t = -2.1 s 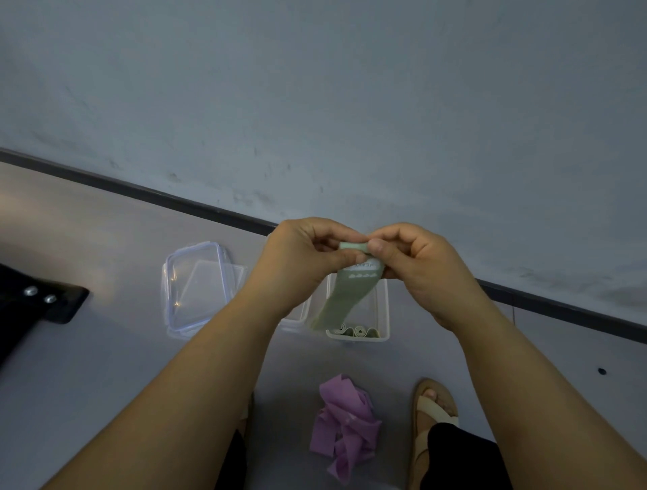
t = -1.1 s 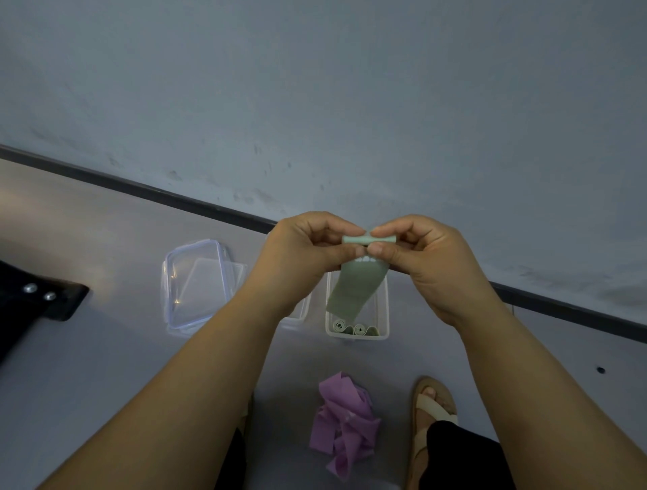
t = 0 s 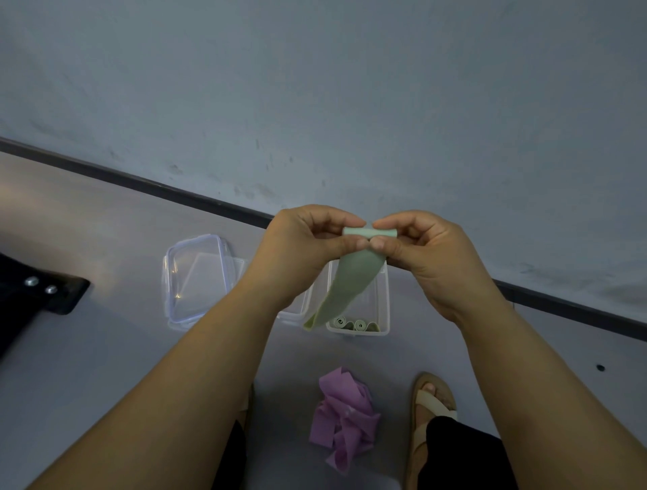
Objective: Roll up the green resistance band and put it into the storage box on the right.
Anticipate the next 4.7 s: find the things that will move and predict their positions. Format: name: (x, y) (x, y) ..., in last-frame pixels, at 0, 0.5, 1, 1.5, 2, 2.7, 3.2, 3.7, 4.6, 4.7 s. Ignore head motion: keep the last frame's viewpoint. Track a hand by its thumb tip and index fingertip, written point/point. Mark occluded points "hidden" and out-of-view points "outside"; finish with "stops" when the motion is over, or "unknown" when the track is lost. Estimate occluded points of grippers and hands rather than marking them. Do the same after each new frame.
green resistance band: (356, 270) (355, 266) (343, 263) (335, 302) (339, 298) (337, 268) (370, 259) (364, 248) (373, 256) (366, 256)
left hand: (365, 243)/(364, 226) (361, 241)/(364, 220) (354, 237)/(361, 234) (356, 278)/(364, 287) (369, 278)/(368, 287) (367, 225)/(363, 238) (363, 219)/(370, 210) (359, 228)/(364, 207) (370, 220)/(379, 211) (368, 219)/(379, 214)
right hand: (374, 244)/(374, 226) (374, 237)/(365, 229) (362, 268)/(364, 233) (351, 331)/(333, 266) (353, 323)/(332, 248) (368, 251)/(364, 224) (378, 224)/(380, 206) (372, 231)/(379, 205) (384, 220)/(387, 201) (376, 227)/(383, 205)

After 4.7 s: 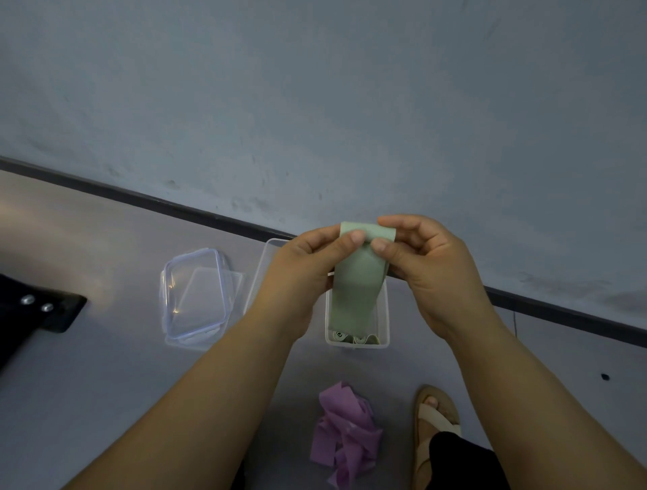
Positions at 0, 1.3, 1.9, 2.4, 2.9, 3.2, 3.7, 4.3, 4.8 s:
green resistance band: (361, 272) (327, 307) (349, 304) (336, 317) (331, 323) (354, 298) (355, 309) (354, 294) (360, 299)
left hand: (362, 235)/(373, 230) (351, 281)/(365, 284) (361, 286)/(367, 295) (361, 306)/(382, 293) (376, 319)/(381, 316) (370, 323)/(385, 306) (367, 297)/(375, 312) (361, 267)/(372, 287) (364, 290)/(373, 289)
right hand: (371, 242)/(376, 220) (347, 332)/(327, 243) (367, 316)/(353, 253) (380, 319)/(354, 246) (387, 335)/(356, 260) (373, 330)/(348, 259) (381, 332)/(353, 261) (398, 293)/(366, 232) (406, 290)/(360, 236)

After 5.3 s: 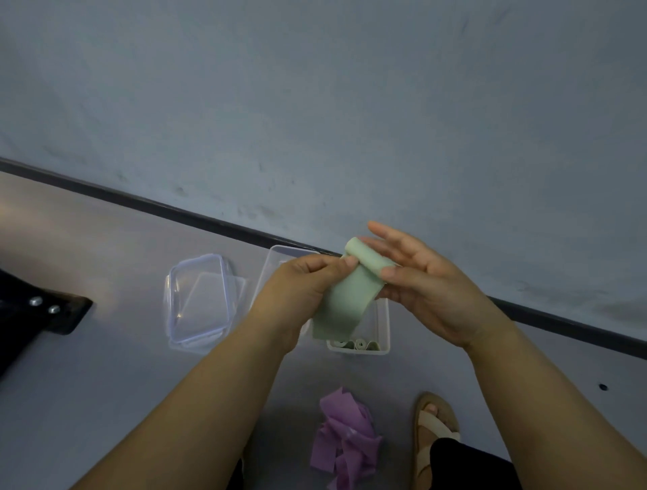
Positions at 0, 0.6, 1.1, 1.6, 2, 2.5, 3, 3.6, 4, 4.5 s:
green resistance band: (351, 289) (372, 291) (367, 295) (357, 288) (370, 307) (363, 296) (354, 302) (364, 304) (360, 296) (352, 306)
left hand: (359, 260)/(362, 272) (367, 282)/(367, 292) (349, 248)/(352, 241) (349, 250)/(351, 250) (353, 256)/(362, 248) (374, 271)/(369, 266) (359, 264)/(363, 255) (362, 269)/(366, 257) (364, 270)/(362, 258) (359, 270)/(360, 256)
right hand: (369, 275)/(365, 231) (390, 244)/(382, 247) (367, 265)/(360, 282) (371, 252)/(370, 247) (380, 255)/(373, 245) (379, 261)/(371, 260) (368, 259)/(361, 247) (372, 265)/(362, 255) (369, 268)/(363, 257) (365, 269)/(364, 253)

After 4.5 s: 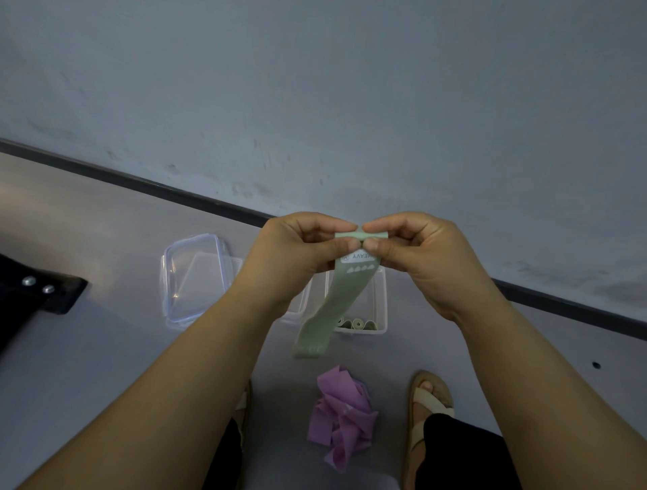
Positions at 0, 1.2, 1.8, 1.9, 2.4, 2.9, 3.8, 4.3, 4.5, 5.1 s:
green resistance band: (348, 283) (351, 266) (358, 271) (362, 268) (350, 274) (356, 262) (326, 313) (332, 301) (325, 280) (343, 266)
left hand: (356, 246)/(357, 232) (353, 241)/(354, 229) (353, 245)/(356, 225) (356, 245)/(356, 215) (354, 242)/(354, 226) (353, 241)/(352, 215) (347, 301)/(360, 293) (345, 284)/(359, 283) (351, 263)/(354, 257) (350, 242)/(347, 223)
right hand: (362, 245)/(362, 228) (361, 244)/(364, 230) (365, 234)/(364, 226) (372, 234)/(367, 223) (362, 242)/(368, 226) (371, 234)/(365, 223) (343, 337)/(319, 267) (343, 327)/(322, 256) (353, 281)/(339, 234) (359, 225)/(357, 229)

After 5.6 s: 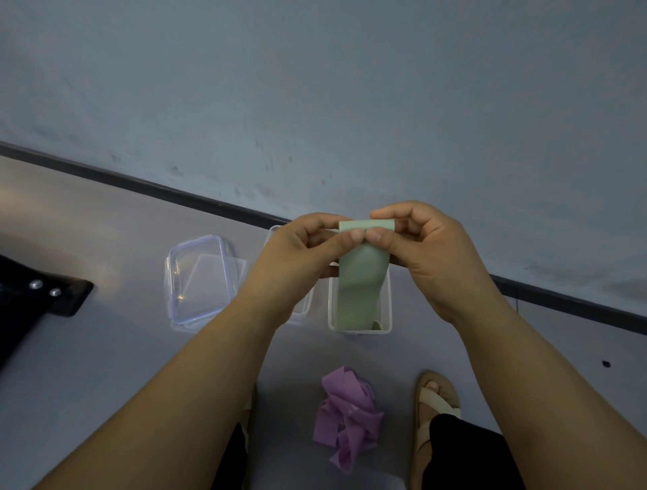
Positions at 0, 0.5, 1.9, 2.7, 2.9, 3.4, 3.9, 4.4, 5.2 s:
green resistance band: (363, 269) (355, 265) (359, 263) (349, 258) (354, 262) (333, 274) (324, 304) (332, 298) (334, 297)
left hand: (358, 234)/(360, 225) (352, 241)/(351, 220) (353, 240)/(349, 209) (352, 240)/(350, 215) (353, 239)/(350, 212) (341, 245)/(356, 249) (354, 285)/(363, 290) (363, 276)/(372, 294) (360, 274)/(365, 284)
right hand: (366, 232)/(369, 218) (371, 225)/(362, 218) (367, 228)/(365, 215) (371, 226)/(359, 223) (368, 230)/(362, 221) (350, 282)/(344, 231) (349, 337)/(325, 259) (354, 321)/(341, 253) (352, 318)/(332, 250)

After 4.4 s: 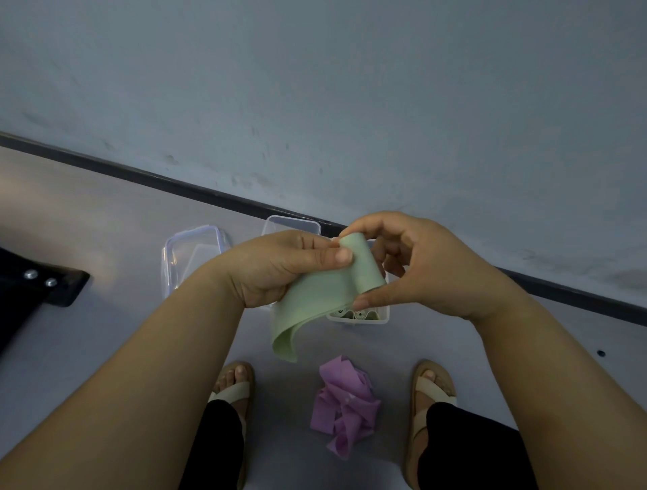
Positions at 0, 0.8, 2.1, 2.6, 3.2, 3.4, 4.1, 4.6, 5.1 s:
green resistance band: (328, 286) (329, 285) (354, 244) (358, 247) (354, 244) (358, 244) (339, 229) (334, 270) (348, 246)
left hand: (358, 263)/(368, 281) (356, 262)/(361, 272) (346, 227)/(351, 208) (351, 235)/(355, 202) (344, 226)/(345, 207) (348, 232)/(348, 206) (338, 218)/(347, 218) (348, 261)/(353, 258) (337, 256)/(348, 249)
right hand: (349, 309)/(337, 240) (348, 306)/(328, 237) (359, 210)/(359, 199) (369, 206)/(361, 209) (365, 206)/(358, 205) (368, 202)/(357, 219) (346, 228)/(356, 207) (331, 305)/(323, 232) (336, 288)/(340, 215)

